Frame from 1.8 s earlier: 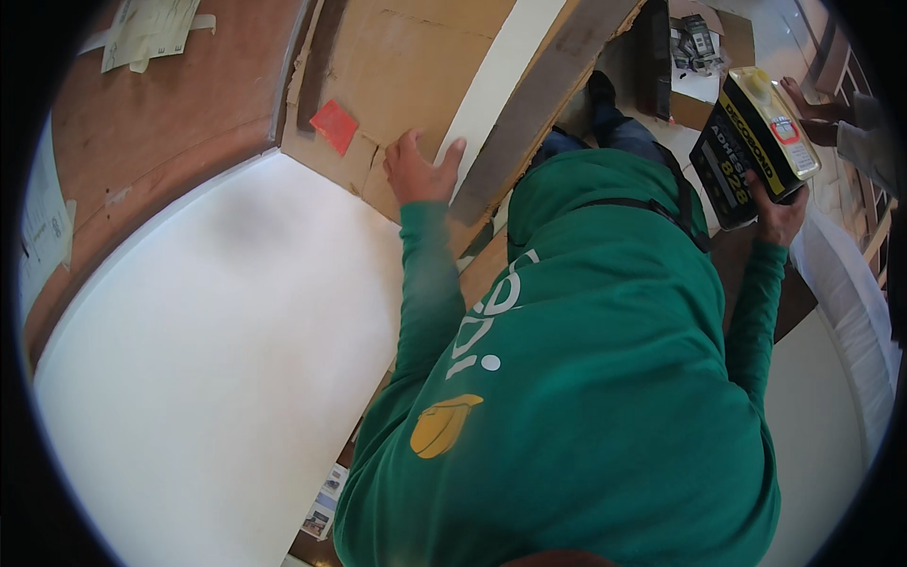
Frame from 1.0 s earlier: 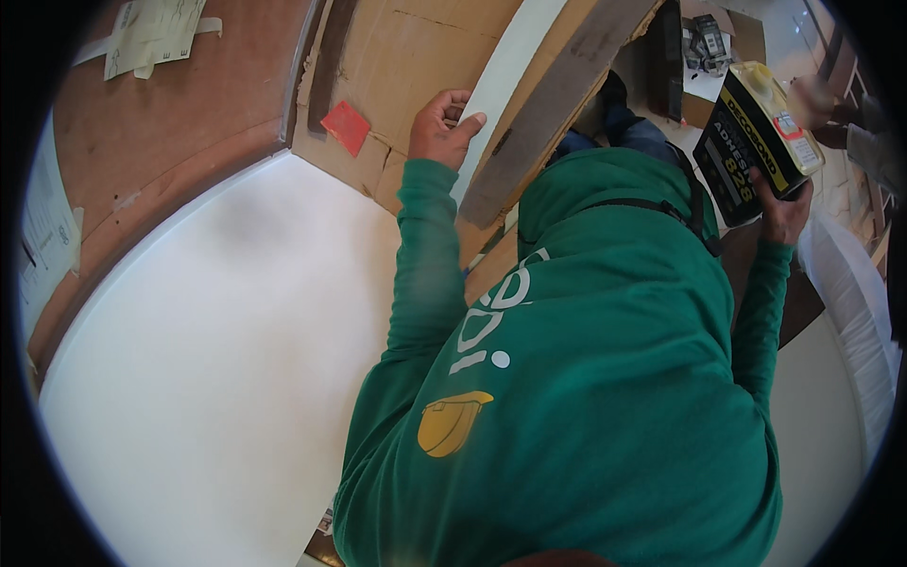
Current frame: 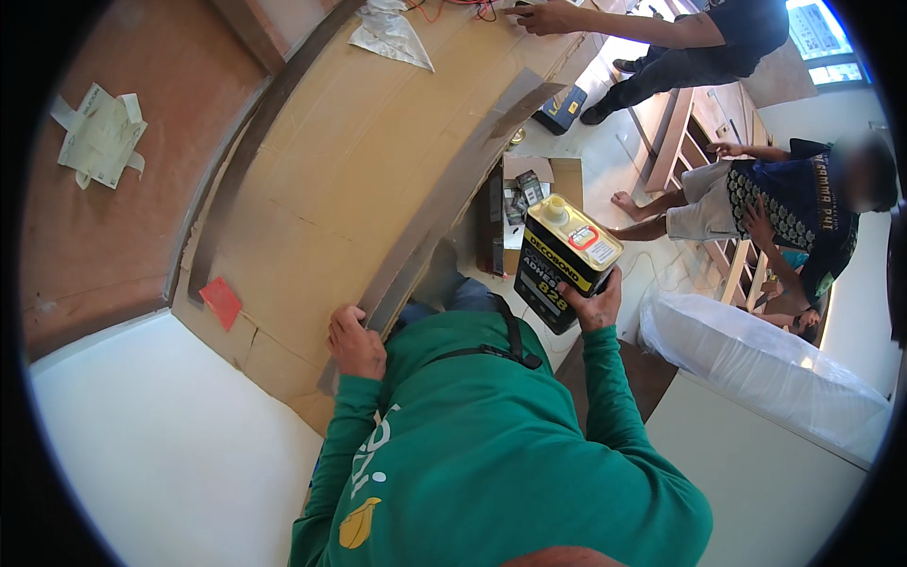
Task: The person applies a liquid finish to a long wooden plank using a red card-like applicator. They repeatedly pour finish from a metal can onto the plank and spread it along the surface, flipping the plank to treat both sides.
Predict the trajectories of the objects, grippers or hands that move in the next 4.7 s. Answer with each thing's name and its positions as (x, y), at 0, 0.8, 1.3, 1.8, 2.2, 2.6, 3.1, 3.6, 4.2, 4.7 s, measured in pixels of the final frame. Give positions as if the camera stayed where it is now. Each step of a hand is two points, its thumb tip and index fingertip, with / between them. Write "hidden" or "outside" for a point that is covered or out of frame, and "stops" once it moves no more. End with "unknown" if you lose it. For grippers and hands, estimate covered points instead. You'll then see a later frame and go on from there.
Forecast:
black and yellow adhesive can: (565, 262) (573, 240) (575, 218) (570, 180) (565, 162) (563, 162) (563, 159) (561, 159) (556, 170) (546, 193)
long grey and white laminate strip: (438, 203) (441, 209) (438, 217) (436, 216) (436, 218) (435, 219) (432, 222) (431, 227) (426, 232) (423, 240)
left hand: (365, 334)/(358, 313) (398, 343)/(361, 304) (399, 332)/(367, 290) (393, 329)/(359, 298) (389, 325)/(360, 301) (389, 324)/(360, 301) (390, 325)/(362, 301) (391, 324)/(363, 300) stops
right hand: (563, 284)/(600, 259) (574, 262)/(608, 233) (575, 245)/(609, 210) (577, 205)/(609, 158) (579, 180)/(597, 123) (578, 177)/(592, 119) (576, 171)/(589, 114) (574, 172)/(588, 115) (570, 186)/(585, 129) (562, 212)/(578, 152)

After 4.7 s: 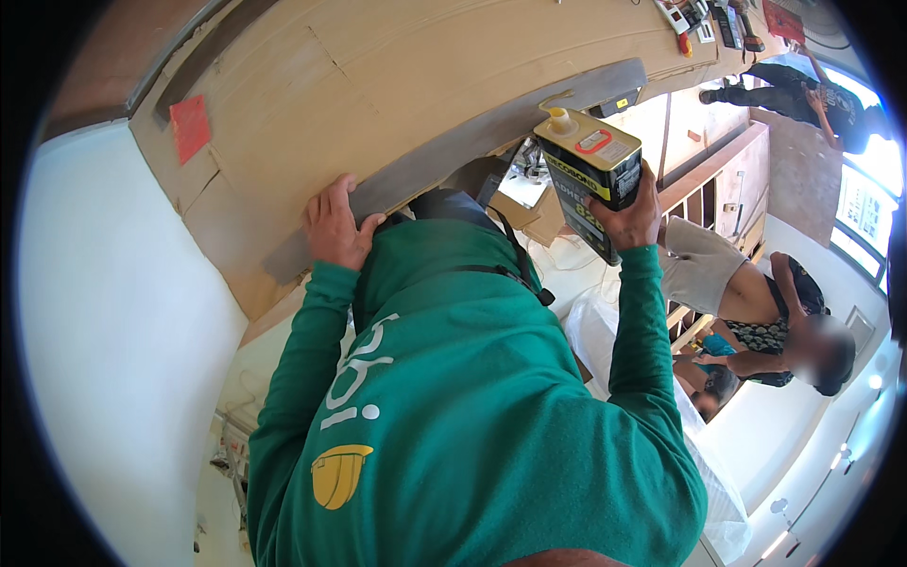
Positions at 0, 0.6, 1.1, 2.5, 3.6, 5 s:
black and yellow adhesive can: (590, 174) (556, 188) (532, 203) (537, 216) outside outside
red plastic spreader card: (190, 128) (190, 128) (190, 128) (190, 128) (190, 128) (140, 131)
long grey and white laminate strip: (448, 150) (436, 158) (420, 169) (413, 167) (409, 171) (437, 164)
left hand: (377, 216)/(351, 177) (386, 215)/(352, 175) (383, 214)/(356, 176) (386, 213)/(357, 174) (379, 205)/(347, 178) (117, 141)/(123, 148)
right hand: (594, 199)/(638, 159) (562, 223)/(610, 178) (538, 232)/(587, 187) (534, 265)/(589, 221) (478, 16)/outside (274, 178)/(281, 111)

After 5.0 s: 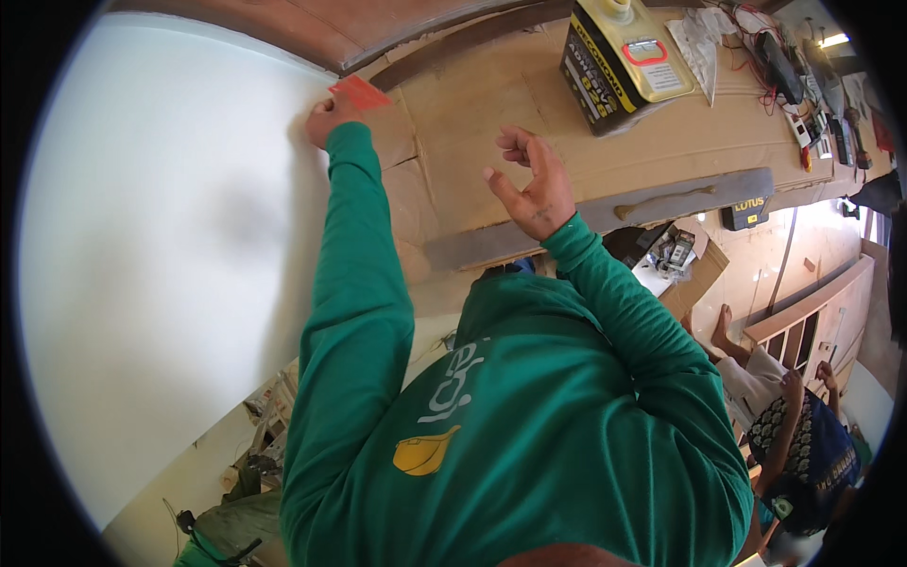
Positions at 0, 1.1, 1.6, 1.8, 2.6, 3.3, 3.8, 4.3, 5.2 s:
red plastic spreader card: (360, 95) (754, 245) (744, 208) (733, 200) (724, 191) (734, 211) (745, 200) (706, 206) (682, 200)
left hand: (339, 91)/(340, 100) (477, 256)/(468, 215) (471, 267)/(467, 227) (467, 266)/(465, 227) stops
right hand: (492, 178)/(511, 133) (752, 259)/(756, 251) (749, 225)/(749, 213) (740, 220)/(738, 208) (733, 211)/(731, 203) (748, 232)/(744, 214) (755, 221)/(753, 211) (714, 230)/(714, 224) (695, 232)/(691, 214)

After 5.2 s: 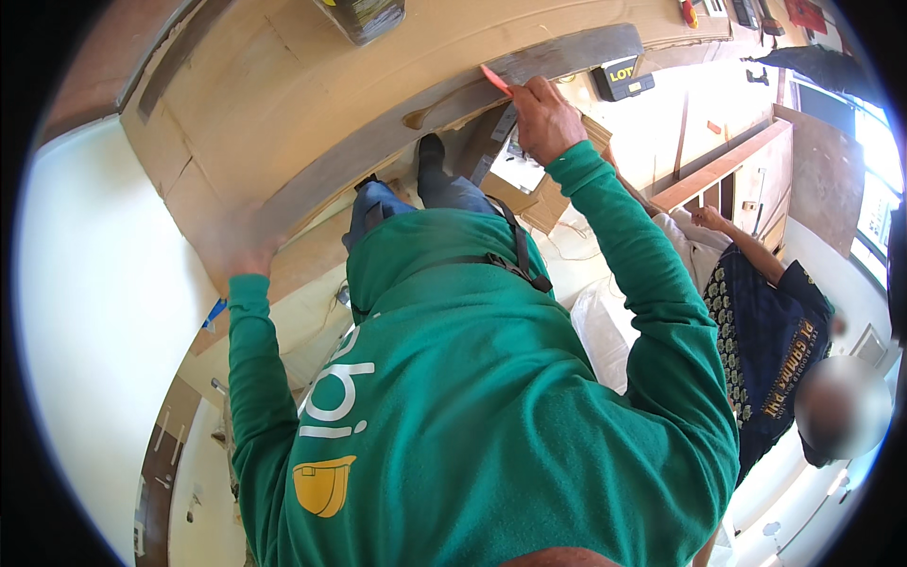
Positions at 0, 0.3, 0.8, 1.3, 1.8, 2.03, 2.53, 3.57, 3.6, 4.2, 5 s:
red plastic spreader card: (497, 81) (493, 84) (540, 98) (585, 78) (471, 109) (474, 103) (485, 84) (384, 162) (382, 165) (493, 105) (428, 124)
long grey and white laminate strip: (421, 115) (421, 115) (422, 111) (422, 110) (419, 115) (415, 116) (411, 118) (400, 127) stops
right hand: (523, 113)/(512, 94) (531, 104)/(511, 85) (568, 120)/(545, 95) (589, 95)/(590, 96) (488, 132)/(491, 130) (489, 118)/(497, 119) (498, 115)/(496, 105) (417, 179)/(389, 157) (410, 186)/(384, 165) (501, 131)/(502, 121) (466, 141)/(438, 118)

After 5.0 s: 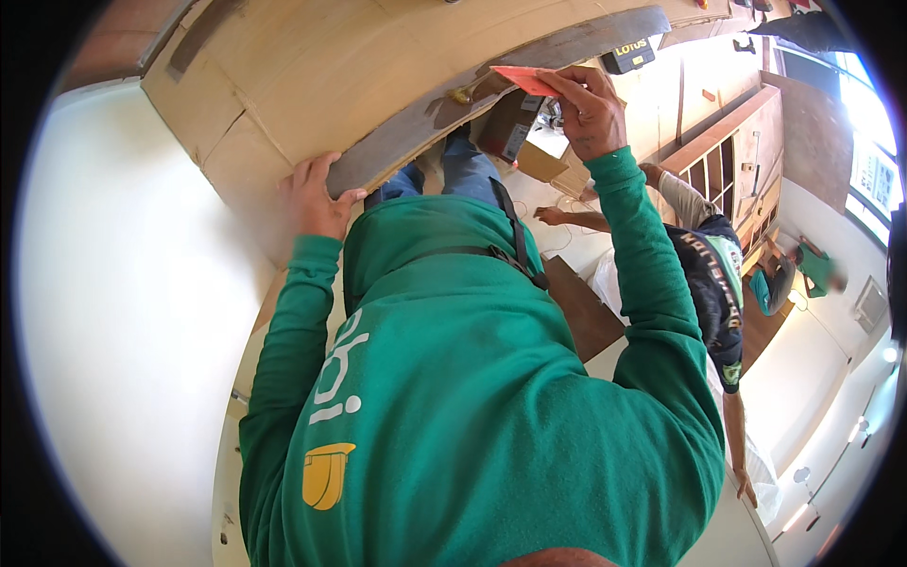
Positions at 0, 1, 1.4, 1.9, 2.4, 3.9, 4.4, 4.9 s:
red plastic spreader card: (526, 81) (434, 125) (406, 155) (484, 81) (578, 89) (512, 127) (539, 129) (533, 163)
long grey and white laminate strip: (479, 85) (470, 91) (460, 98) (450, 101) (464, 97) (451, 114) (456, 132) (463, 157)
left hand: (360, 193)/(335, 155) (367, 197)/(328, 151) (345, 209)/(310, 177) (343, 208)/(310, 177) (340, 205)/(313, 175) (332, 227)/(304, 195) (330, 238)/(307, 209) (337, 254)/(316, 229)
right hand: (560, 99)/(540, 76) (463, 140)/(451, 129) (437, 169)/(410, 153) (497, 112)/(496, 92) (579, 97)/(584, 97) (536, 157)/(531, 145) (545, 147)/(551, 145) (535, 174)/(541, 179)

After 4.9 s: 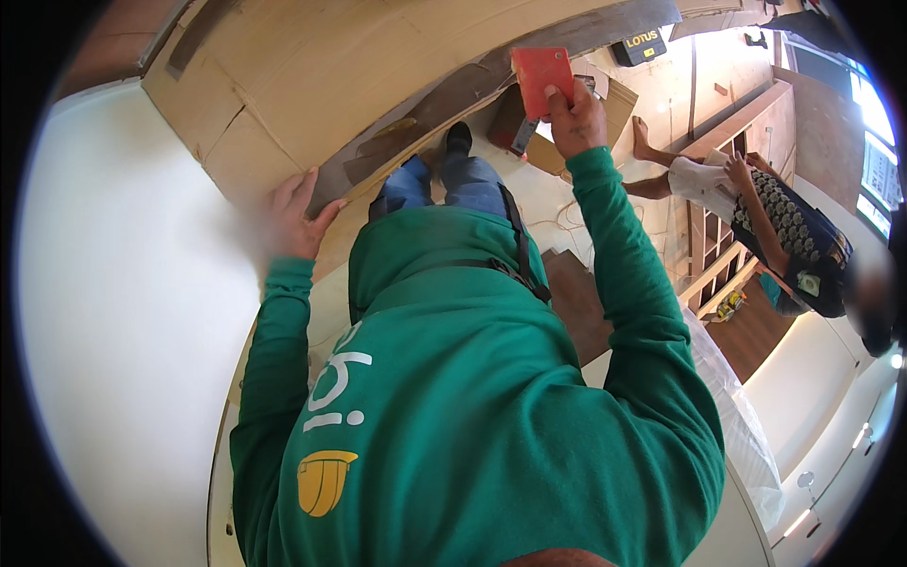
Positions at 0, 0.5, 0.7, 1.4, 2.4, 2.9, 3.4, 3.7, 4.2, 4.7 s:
red plastic spreader card: (544, 81) (486, 111) (441, 145) (414, 188) (639, 43) (488, 96) (536, 53) (419, 139) (435, 136) (412, 136)
long grey and white laminate strip: (471, 85) (455, 117) (453, 121) (424, 148) (479, 94) (470, 95) (466, 101) (455, 108) (442, 119) (442, 109)
left hand: (338, 205)/(315, 171) (340, 232)/(315, 201) (337, 245)/(310, 216) (326, 265)/(295, 236) (344, 234)/(314, 207) (337, 241)/(310, 216) (340, 237)/(312, 209) (349, 231)/(319, 204) (355, 228)/(322, 199) (368, 205)/(339, 178)
right hand: (549, 90)/(557, 99) (494, 124)/(509, 129) (458, 157)/(472, 157) (458, 194)/(425, 181) (639, 43)/(639, 44) (534, 105)/(516, 86) (543, 74)/(537, 51) (441, 165)/(432, 145) (444, 152)/(450, 151) (422, 149)/(430, 147)

